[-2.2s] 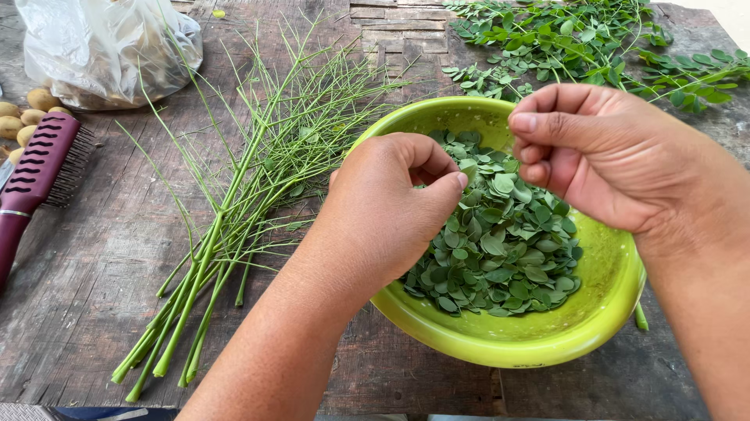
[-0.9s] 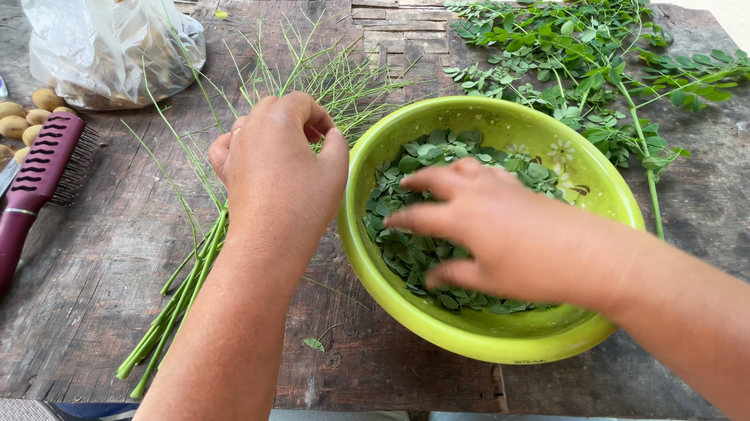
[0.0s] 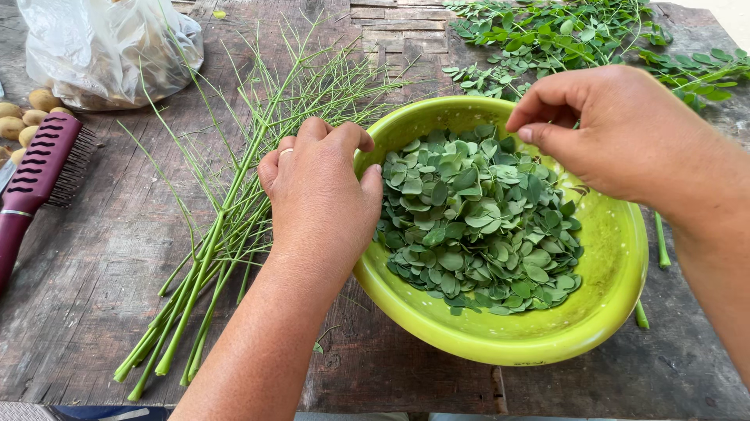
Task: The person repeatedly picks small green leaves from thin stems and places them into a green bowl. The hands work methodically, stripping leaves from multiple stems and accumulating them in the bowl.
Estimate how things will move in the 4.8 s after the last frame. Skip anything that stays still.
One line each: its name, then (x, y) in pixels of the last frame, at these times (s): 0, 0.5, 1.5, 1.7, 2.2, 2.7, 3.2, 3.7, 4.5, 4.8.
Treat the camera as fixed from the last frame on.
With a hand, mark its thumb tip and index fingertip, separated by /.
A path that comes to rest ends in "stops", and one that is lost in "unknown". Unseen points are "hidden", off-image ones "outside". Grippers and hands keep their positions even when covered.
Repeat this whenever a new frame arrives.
small leafy sprig: hidden (493, 150) (449, 159) (459, 163) (462, 150) (472, 154) hidden hidden hidden hidden
small leafy sprig: hidden hidden hidden hidden hidden hidden hidden (487, 190) (467, 153) (465, 158)
left hand: (370, 173)/(364, 147) (372, 175)/(368, 152) (431, 159)/(420, 158) (437, 146)/(429, 152) (443, 153)/(434, 158) (454, 170)/(443, 139) (349, 134)/(346, 137) (415, 170)/(409, 161) (453, 161)/(441, 160) (459, 164)/(449, 163)
right hand: (523, 136)/(516, 128) (512, 147)/(491, 138) (463, 179)/(459, 167) (480, 183)/(468, 152) (487, 145)/(482, 142) (480, 151)/(473, 160) (514, 213)/(526, 206) (499, 198)/(513, 189) (480, 155)/(475, 151) (478, 158)/(478, 147)

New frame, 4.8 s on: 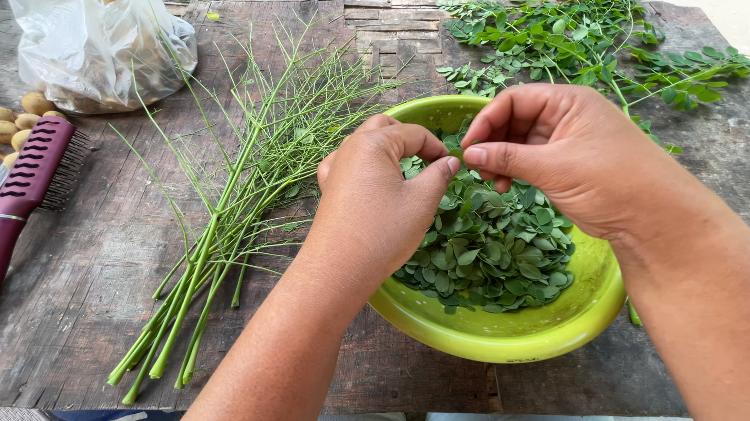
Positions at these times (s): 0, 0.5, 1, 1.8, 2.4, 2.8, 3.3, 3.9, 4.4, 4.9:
small leafy sprig: (458, 158) (452, 158) (428, 147) hidden hidden hidden hidden hidden hidden hidden
small leafy sprig: hidden hidden hidden (438, 180) (451, 165) (462, 156) (450, 166) hidden hidden hidden
left hand: (453, 163)/(442, 163) (441, 170)/(427, 168) (424, 156)/(416, 148) (374, 146)/(365, 141) (444, 169)/(435, 165) (436, 172)/(428, 169) (427, 185)/(419, 181) (341, 153)/(342, 151) (364, 173)/(360, 142) (363, 173)/(363, 144)
right hand: (472, 158)/(471, 146) (464, 152)/(460, 151) (426, 147)/(430, 160) (456, 176)/(455, 170) (469, 184)/(449, 144) (491, 150)/(488, 139) (470, 144)/(467, 145) (504, 137)/(498, 136) (507, 209)/(473, 152) (522, 123)/(504, 116)

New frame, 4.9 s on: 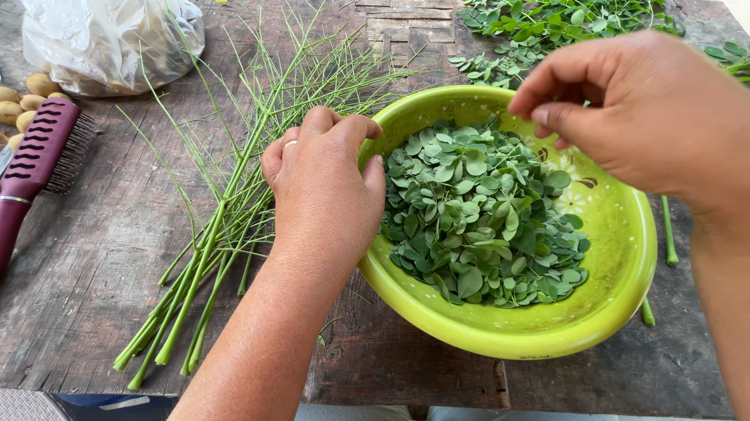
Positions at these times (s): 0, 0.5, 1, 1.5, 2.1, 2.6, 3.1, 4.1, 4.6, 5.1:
small leafy sprig: hidden (498, 157) (505, 154) (488, 157) (478, 163) (441, 151) (490, 162) hidden hidden hidden
left hand: (372, 165)/(373, 135) (412, 156)/(404, 144) (467, 169)/(446, 144) (475, 175)/(468, 166) (472, 152)/(464, 161) (433, 158)/(423, 158) (471, 152)/(465, 152) (327, 126)/(327, 128) (448, 151)/(424, 141) (470, 162)/(459, 168)
right hand: (537, 116)/(519, 109) (508, 144)/(504, 147) (541, 130)/(529, 129) (500, 188)/(474, 141) (485, 174)/(484, 150) (539, 155)/(537, 134) (507, 169)/(503, 151) (482, 163)/(480, 143) (482, 136)/(477, 134) (486, 157)/(480, 150)

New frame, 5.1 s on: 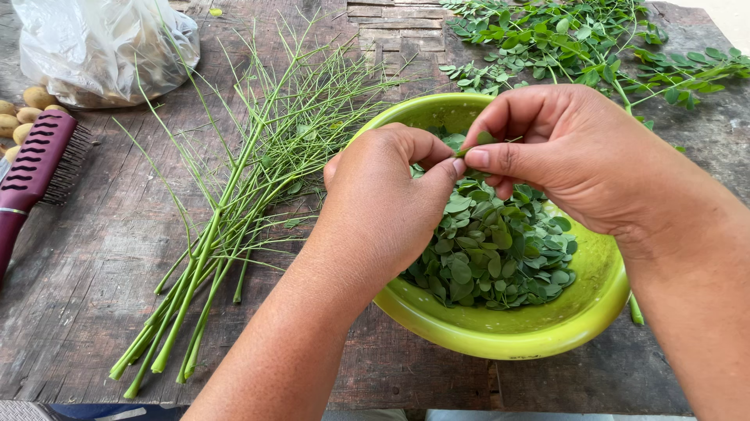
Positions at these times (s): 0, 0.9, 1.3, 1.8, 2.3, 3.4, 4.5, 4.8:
small leafy sprig: (469, 151) (466, 155) (492, 147) (483, 121) hidden hidden hidden hidden
small leafy sprig: hidden hidden hidden hidden (488, 177) (516, 131) (463, 133) (463, 143)
left hand: (461, 164)/(451, 170) (452, 160)/(443, 165) (456, 177)/(451, 144) (474, 130)/(472, 125) (336, 128)/(331, 109) (439, 166)/(442, 139) (455, 149)/(445, 154) (454, 147)/(447, 149)
right hand: (477, 159)/(472, 153) (484, 139)/(480, 149) (504, 136)/(497, 145) (488, 106)/(478, 136) (492, 187)/(495, 189) (522, 111)/(516, 114) (489, 164)/(471, 144) (484, 137)/(476, 131)

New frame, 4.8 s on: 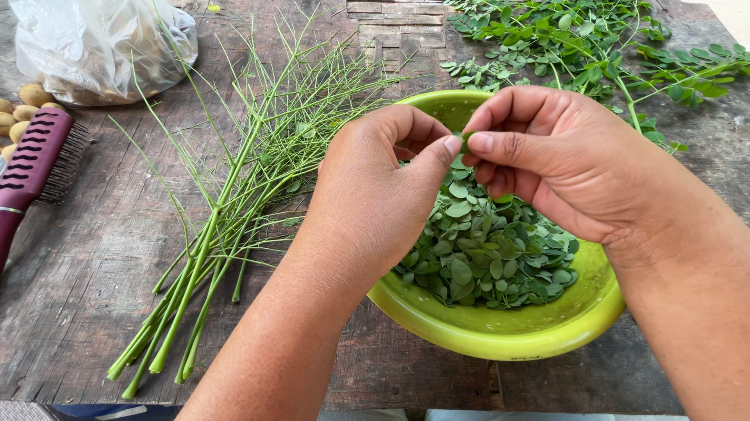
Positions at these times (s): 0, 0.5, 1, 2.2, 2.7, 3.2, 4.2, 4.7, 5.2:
small leafy sprig: (463, 143) (464, 137) (450, 150) hidden hidden hidden hidden hidden hidden
small leafy sprig: hidden hidden hidden (468, 152) (472, 144) (473, 144) (406, 120) hidden hidden
left hand: (453, 146)/(446, 148) (426, 145)/(422, 152) (432, 160)/(427, 167) (428, 160)/(421, 143) (451, 167)/(444, 168) (461, 152)/(447, 162) (378, 134)/(380, 140) (322, 143)/(307, 113) (368, 156)/(356, 129)
right hand: (483, 136)/(476, 130) (525, 127)/(521, 121) (473, 159)/(465, 153) (500, 152)/(492, 152) (497, 179)/(471, 139) (495, 155)/(488, 139) (519, 133)/(512, 119) (463, 298)/(414, 247) (507, 163)/(485, 121)

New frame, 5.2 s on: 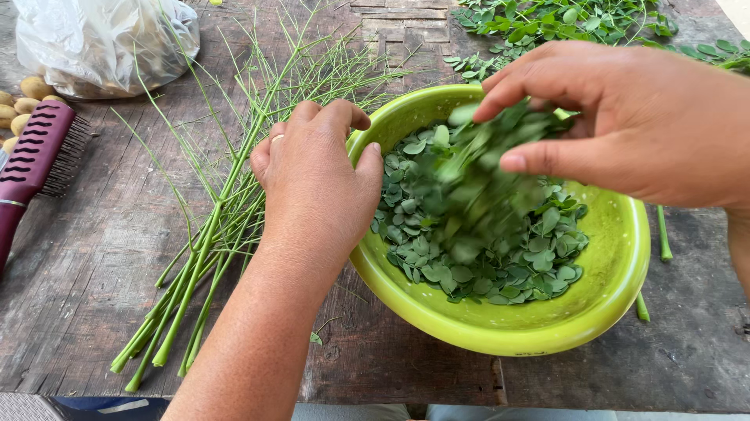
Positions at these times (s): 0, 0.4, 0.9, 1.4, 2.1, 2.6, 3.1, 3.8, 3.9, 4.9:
small leafy sprig: hidden hidden (451, 181) (489, 135) (471, 157) (501, 140) (504, 137) hidden hidden hidden
left hand: (371, 152)/(359, 125) (374, 160)/(365, 132) (381, 163)/(375, 146) (441, 142)/(430, 143) (456, 150)/(442, 152) (415, 146)/(403, 150) (443, 165)/(434, 163) (350, 122)/(350, 119) (316, 129)/(314, 112) (463, 167)/(455, 172)
right hand: (511, 159)/(489, 116) (519, 137)/(508, 130) (466, 178)/(454, 163) (527, 127)/(512, 117) (485, 144)/(482, 125) (541, 133)/(532, 118) (535, 126)/(528, 114) (511, 183)/(498, 173) (492, 211)/(470, 190) (494, 156)/(476, 138)

